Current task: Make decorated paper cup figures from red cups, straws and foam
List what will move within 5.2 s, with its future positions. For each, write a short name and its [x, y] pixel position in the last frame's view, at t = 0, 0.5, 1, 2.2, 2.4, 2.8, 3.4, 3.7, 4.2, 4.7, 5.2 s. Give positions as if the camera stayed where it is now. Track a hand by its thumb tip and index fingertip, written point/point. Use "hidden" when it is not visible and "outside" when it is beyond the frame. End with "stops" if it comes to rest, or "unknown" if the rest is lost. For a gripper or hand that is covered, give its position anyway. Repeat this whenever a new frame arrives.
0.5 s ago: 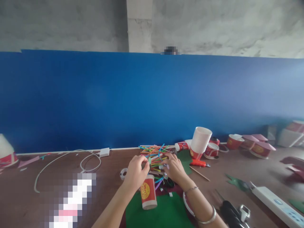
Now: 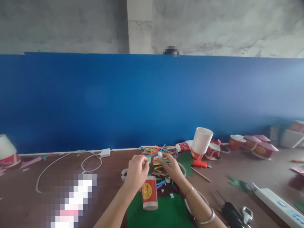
red paper cup figure with blue straws and brown foam: [149, 192] [150, 192] [149, 192] [146, 198] [145, 197] [146, 194] [147, 193] [147, 193] [146, 189] [153, 193] [153, 196]
small white and blue glue tube: [161, 156] [163, 159] [159, 176] stops
left hand: [123, 161]/[124, 164] [120, 161]/[122, 163] [127, 158]/[127, 163] [111, 156]/[108, 160] [114, 155]/[111, 160] [120, 158]/[115, 162] [121, 159]/[118, 162] [121, 161]/[116, 162] [120, 159]/[116, 155] [128, 166]/[127, 166] [129, 169]/[129, 170]
right hand: [138, 159]/[135, 155] [141, 160]/[138, 156] [131, 163]/[129, 164] [114, 172]/[114, 176] [117, 170]/[117, 173] [121, 167]/[120, 170] [121, 166]/[121, 169] [121, 167]/[121, 169] [138, 160]/[141, 164] [133, 164]/[133, 164] [133, 166]/[132, 165]

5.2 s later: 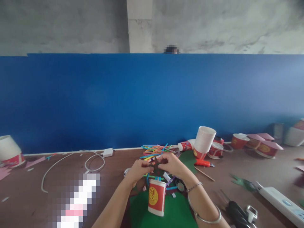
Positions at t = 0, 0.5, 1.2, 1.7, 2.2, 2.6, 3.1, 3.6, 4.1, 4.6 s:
red paper cup figure with blue straws and brown foam: [157, 196] [150, 175] [153, 180] [154, 179] [154, 181] [152, 180] [151, 171] [152, 166] stops
left hand: [132, 168]/[132, 170] [120, 155]/[120, 156] [124, 157]/[125, 159] [125, 157]/[126, 157] [125, 157]/[125, 156] [125, 156]/[124, 158] [132, 166]/[126, 150] [136, 171]/[125, 145] [134, 166]/[123, 144] [134, 168]/[124, 146]
right hand: [136, 165]/[135, 165] [144, 156]/[145, 159] [134, 157]/[133, 155] [134, 157]/[134, 161] [133, 156]/[131, 158] [133, 157]/[132, 158] [135, 150]/[136, 153] [137, 149]/[136, 150] [140, 144]/[140, 143] [139, 147]/[137, 142]

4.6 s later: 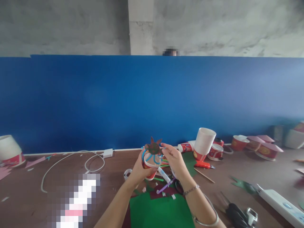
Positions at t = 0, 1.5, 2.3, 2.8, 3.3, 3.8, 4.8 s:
red paper cup figure with blue straws and brown foam: [152, 165] [154, 168] [156, 172] [158, 176] [154, 175] [154, 178] [150, 164]
left hand: [134, 169]/[124, 147] [134, 171]/[127, 148] [137, 174]/[132, 153] [129, 158]/[128, 150] [125, 154]/[124, 155] [125, 155]/[124, 156] [121, 151]/[111, 142]
right hand: [139, 148]/[137, 143] [138, 150]/[136, 147] [136, 151]/[134, 148] [138, 151]/[138, 145] [133, 152]/[133, 155] [132, 152]/[133, 156] [122, 167]/[125, 154]

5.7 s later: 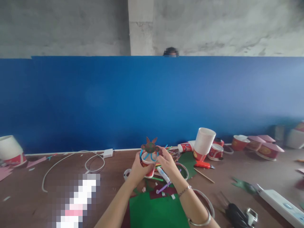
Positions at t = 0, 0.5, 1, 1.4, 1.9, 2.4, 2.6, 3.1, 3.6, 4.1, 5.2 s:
red paper cup figure with blue straws and brown foam: [149, 163] [153, 168] [157, 169] [157, 172] [156, 172] [156, 174] [156, 174] [157, 170] [145, 157] [148, 158] [154, 164]
left hand: [131, 163]/[122, 151] [133, 163]/[127, 151] [126, 157]/[124, 163] [127, 161]/[125, 167] [127, 164]/[124, 168] [126, 166]/[123, 168] [126, 167]/[123, 170] [128, 161]/[125, 151] unknown
right hand: [132, 155]/[130, 146] [131, 152]/[128, 150] [134, 150]/[131, 147] [132, 151]/[129, 150] [131, 153]/[128, 151] [129, 154]/[126, 152] [129, 154]/[125, 153] [133, 151]/[131, 149] [135, 155]/[131, 153] [134, 156]/[135, 163] [139, 152]/[137, 151]

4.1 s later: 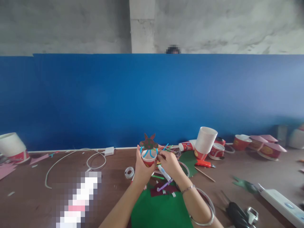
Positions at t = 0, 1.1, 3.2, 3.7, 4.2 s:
red paper cup figure with blue straws and brown foam: [149, 157] [155, 163] [148, 157] stops
left hand: [131, 159]/[115, 144] [137, 169]/[124, 146] unknown
right hand: [135, 154]/[136, 161] [139, 150]/[138, 150] [126, 158]/[124, 157] [122, 159]/[126, 169] [122, 157]/[124, 162]

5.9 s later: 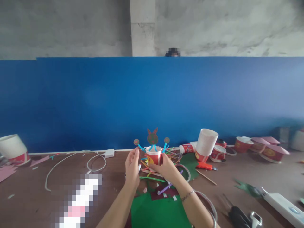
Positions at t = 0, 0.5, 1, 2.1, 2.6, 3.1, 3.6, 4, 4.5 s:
red paper cup figure with blue straws and brown foam: [153, 155] [154, 156] [149, 159] [150, 164] [150, 167] [146, 167] [146, 167] [146, 167] [148, 166]
left hand: [114, 149]/[115, 149] [126, 155]/[121, 148] [133, 161]/[117, 149] [115, 148]/[119, 147] [118, 149]/[121, 149] [116, 148]/[119, 144] [115, 147]/[117, 147] [107, 149]/[111, 148] [115, 148]/[115, 151]
right hand: [126, 164]/[130, 157] [127, 167]/[129, 155] [128, 172]/[123, 157] [128, 177]/[126, 164] [128, 178]/[125, 165] [122, 178]/[122, 168] [122, 179]/[121, 167] [122, 179]/[121, 167] [124, 178]/[124, 166]

